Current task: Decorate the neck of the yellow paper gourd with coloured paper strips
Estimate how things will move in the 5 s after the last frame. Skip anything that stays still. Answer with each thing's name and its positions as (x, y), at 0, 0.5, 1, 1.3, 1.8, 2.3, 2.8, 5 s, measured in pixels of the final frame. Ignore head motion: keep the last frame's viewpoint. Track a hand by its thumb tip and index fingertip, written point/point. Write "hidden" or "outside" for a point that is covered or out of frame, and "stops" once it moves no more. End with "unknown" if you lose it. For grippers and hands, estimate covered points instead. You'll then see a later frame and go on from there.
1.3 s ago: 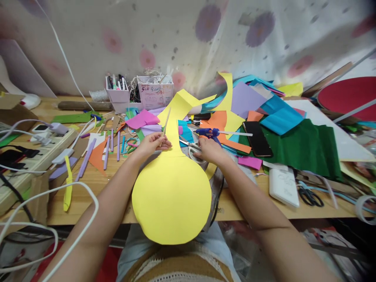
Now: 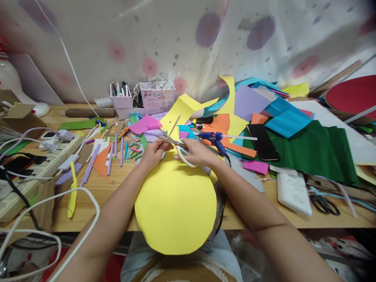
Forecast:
white-handled scissors: (179, 147) (180, 148) (181, 147) (181, 147) (181, 148) (181, 147) (202, 157) (202, 159)
thin wooden stick: (173, 128) (175, 129) (178, 127) (178, 129) (180, 128) (179, 128) (155, 123) (162, 129)
left hand: (170, 143)/(171, 143) (171, 144)/(172, 146) (171, 141)/(170, 143) (171, 142)/(168, 145) (171, 142)/(169, 146) (172, 142)/(169, 144) (155, 133)/(155, 139) (160, 138)/(160, 142)
right hand: (174, 157)/(179, 148) (175, 154)/(180, 151) (180, 149)/(183, 151) (180, 149)/(181, 148) (180, 150)/(182, 149) (182, 150)/(184, 149) (208, 164)/(211, 160) (208, 167)/(211, 159)

